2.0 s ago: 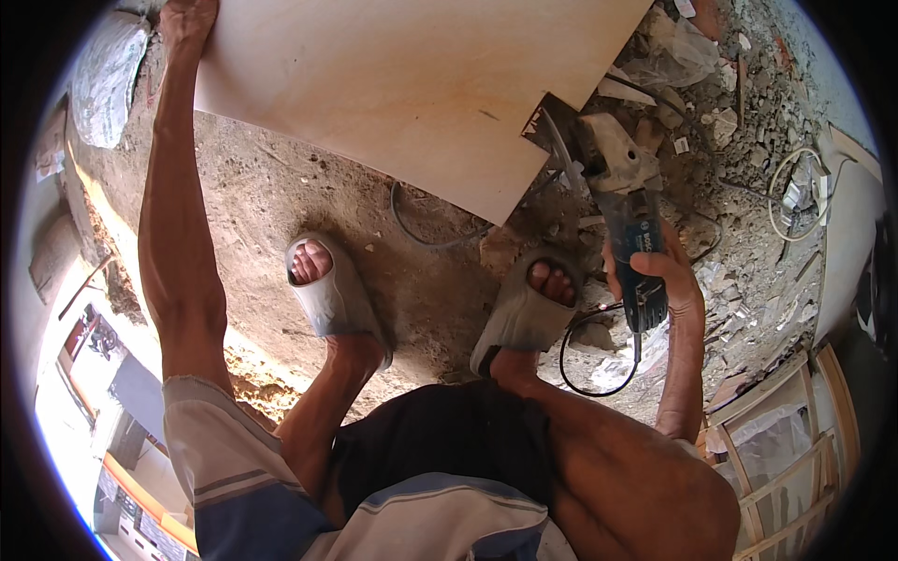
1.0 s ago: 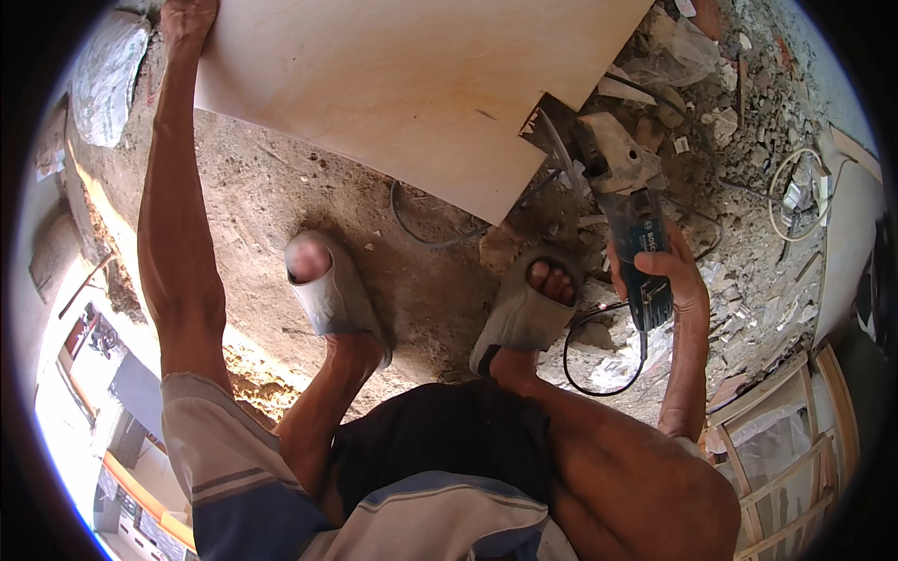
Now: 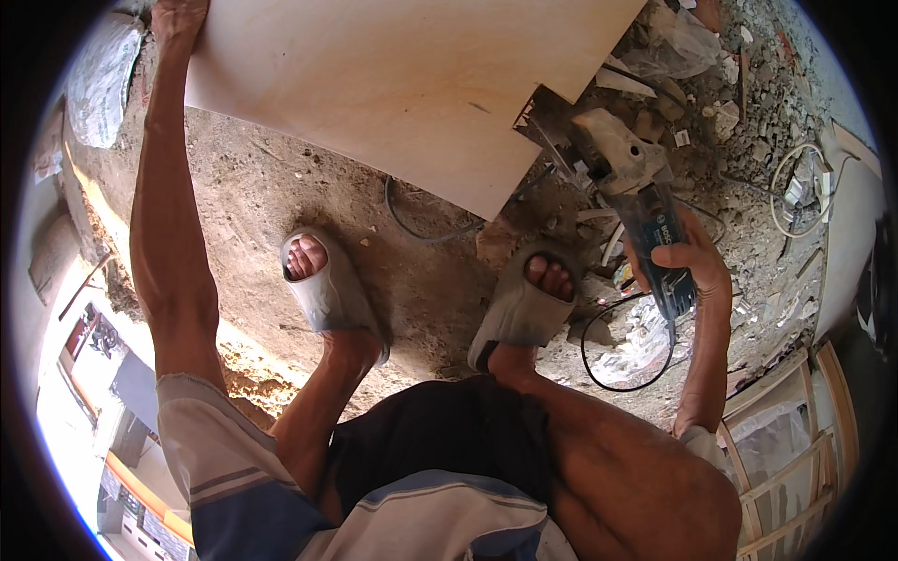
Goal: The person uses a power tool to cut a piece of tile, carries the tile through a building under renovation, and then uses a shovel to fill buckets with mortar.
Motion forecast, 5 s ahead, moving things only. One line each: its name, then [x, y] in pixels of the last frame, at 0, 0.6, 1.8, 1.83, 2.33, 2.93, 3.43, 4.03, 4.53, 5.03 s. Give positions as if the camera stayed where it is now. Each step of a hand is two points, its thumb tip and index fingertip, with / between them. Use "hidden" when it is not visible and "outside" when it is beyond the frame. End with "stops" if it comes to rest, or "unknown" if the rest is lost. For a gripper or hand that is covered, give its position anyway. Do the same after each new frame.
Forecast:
blue and grey angle grinder: [640, 201] [635, 201] [625, 196] stops
right hand: [658, 253]/[632, 210] [651, 255]/[625, 201] [641, 244]/[617, 217] [641, 245]/[617, 218] [644, 247]/[620, 226] [643, 249]/[617, 225] [642, 245]/[617, 220] stops

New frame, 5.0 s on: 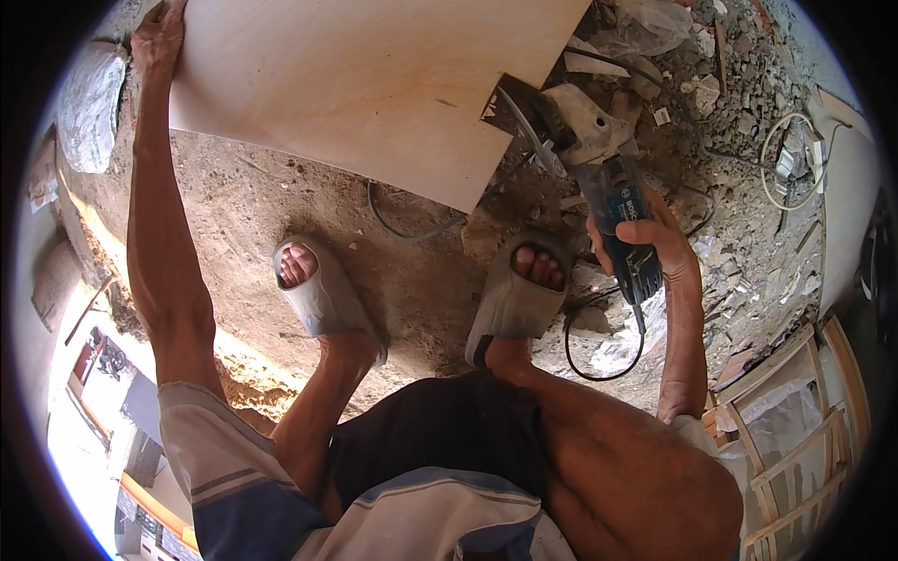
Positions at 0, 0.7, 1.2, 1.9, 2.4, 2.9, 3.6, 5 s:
blue and grey angle grinder: [606, 175] [607, 177] [622, 203] [715, 249] [742, 241] [693, 263] [777, 266] [686, 255]
large notched beige tile: [370, 65] [370, 65] [371, 63] [367, 8] outside outside [350, 14] [350, 14]
left hand: outside/[157, 7] outside/[174, 16] outside/[171, 1] [194, 5]/[162, 22] [222, 100]/[240, 116] [207, 76]/[218, 93] [478, 216]/[462, 196] [678, 365]/[666, 278]
right hand: [622, 226]/[599, 199] [624, 228]/[601, 202] [640, 252]/[617, 218] [702, 318]/[684, 238] [718, 317]/[703, 232] [680, 333]/[662, 254] [735, 366]/[735, 235] [628, 325]/[697, 278]

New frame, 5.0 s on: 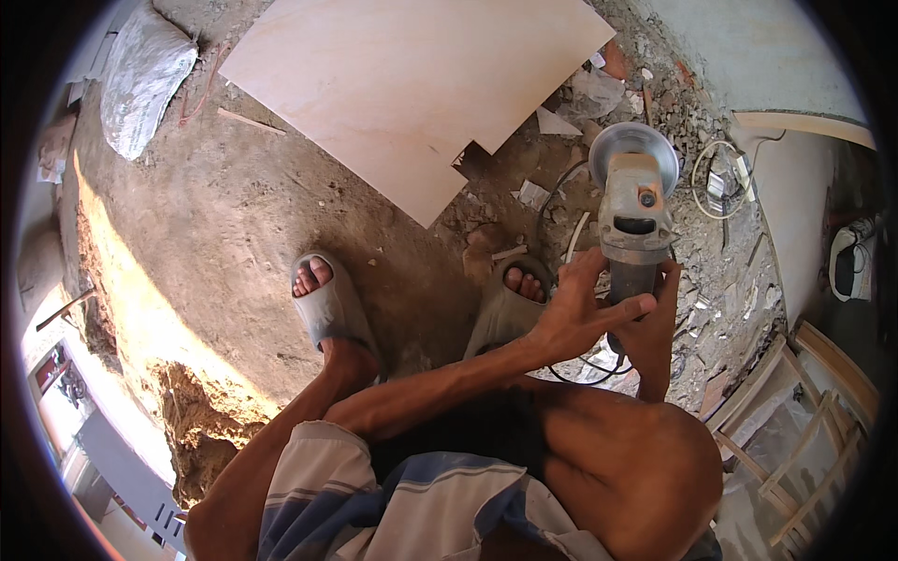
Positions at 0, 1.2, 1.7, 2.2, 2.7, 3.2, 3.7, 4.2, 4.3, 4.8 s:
blue and grey angle grinder: [633, 231] [554, 233] [542, 227] [533, 243] [545, 235] [528, 220] [519, 221] stops
large notched beige tile: [415, 76] [430, 129] [412, 140] stops
left hand: [648, 305]/[624, 255] [314, 110]/[301, 118] [362, 175]/[349, 176] [559, 289]/[556, 265] [548, 282]/[542, 264] [546, 234]/[527, 228] [542, 236]/[530, 232] [540, 233]/[529, 234] stops
right hand: [602, 296]/[647, 254] [576, 276]/[578, 231] [567, 271]/[570, 222] [561, 284]/[569, 228] [569, 281]/[575, 227] [557, 270]/[562, 217] [545, 267]/[551, 216] [545, 268]/[552, 216] [544, 269]/[552, 218] [535, 274]/[548, 220]

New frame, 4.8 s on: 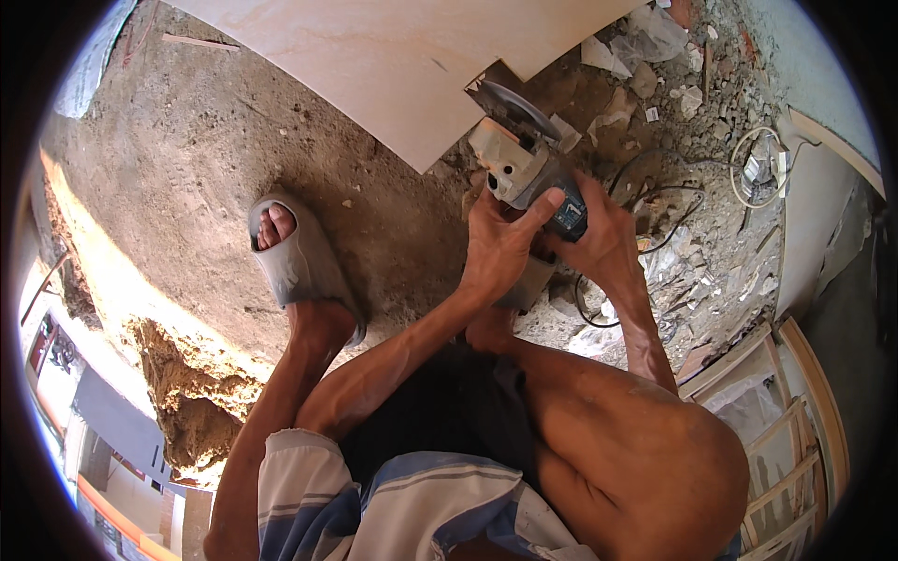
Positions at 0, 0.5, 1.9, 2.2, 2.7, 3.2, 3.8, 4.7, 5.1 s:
blue and grey angle grinder: [530, 167] [529, 167] [538, 168] [538, 167] [536, 171] [536, 175] [528, 169] [524, 169] [543, 199]
left hand: [559, 194]/[543, 185] [557, 199]/[541, 182] [571, 193]/[553, 182] [571, 195]/[553, 186] [570, 195]/[554, 192] [569, 195]/[558, 199] [560, 188]/[553, 191] [555, 186]/[544, 181] [584, 228]/[565, 214]
right hand: [549, 231]/[573, 170] [549, 232]/[575, 173] [568, 232]/[588, 171] [566, 232]/[588, 170] [568, 235]/[587, 172] [554, 240]/[587, 176] [555, 236]/[582, 174] [546, 236]/[578, 184] [568, 264]/[600, 205]

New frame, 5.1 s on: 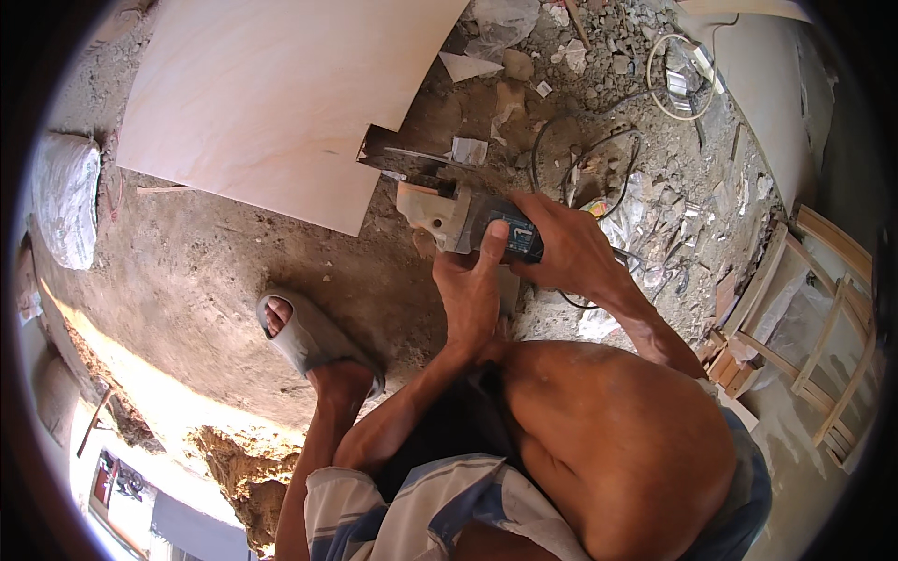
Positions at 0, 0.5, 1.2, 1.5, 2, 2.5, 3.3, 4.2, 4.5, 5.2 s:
blue and grey angle grinder: [462, 215] [567, 206] [560, 185] [528, 178] [506, 161] [492, 154] [474, 161] stops
left hand: [498, 224]/[490, 219] [584, 233]/[570, 209] [613, 240]/[572, 198] [582, 198]/[555, 183] [557, 176]/[537, 164] [540, 164]/[522, 154] [527, 169]/[514, 162] stops
right hand: [512, 259]/[516, 197] [600, 292]/[561, 264] [572, 239]/[586, 201] [552, 228]/[572, 176] [542, 215]/[547, 149] [531, 205]/[533, 144] [517, 212]/[521, 149] stops

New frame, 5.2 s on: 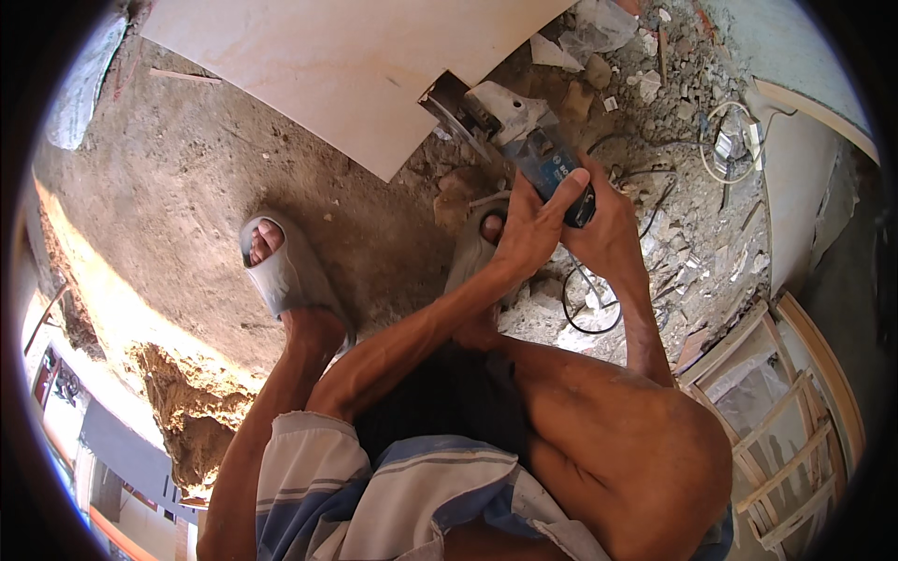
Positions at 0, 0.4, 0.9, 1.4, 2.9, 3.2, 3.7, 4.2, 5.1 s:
left hand: [580, 174]/[563, 159] [576, 178]/[557, 163] [573, 181]/[554, 167] [573, 183]/[555, 170] [564, 186]/[544, 177] stops
right hand: [554, 208]/[577, 154] [547, 214]/[571, 163] [545, 215]/[567, 166] [542, 216]/[569, 166] [522, 225]/[561, 171] [520, 223]/[560, 170] [524, 222]/[560, 171] stops

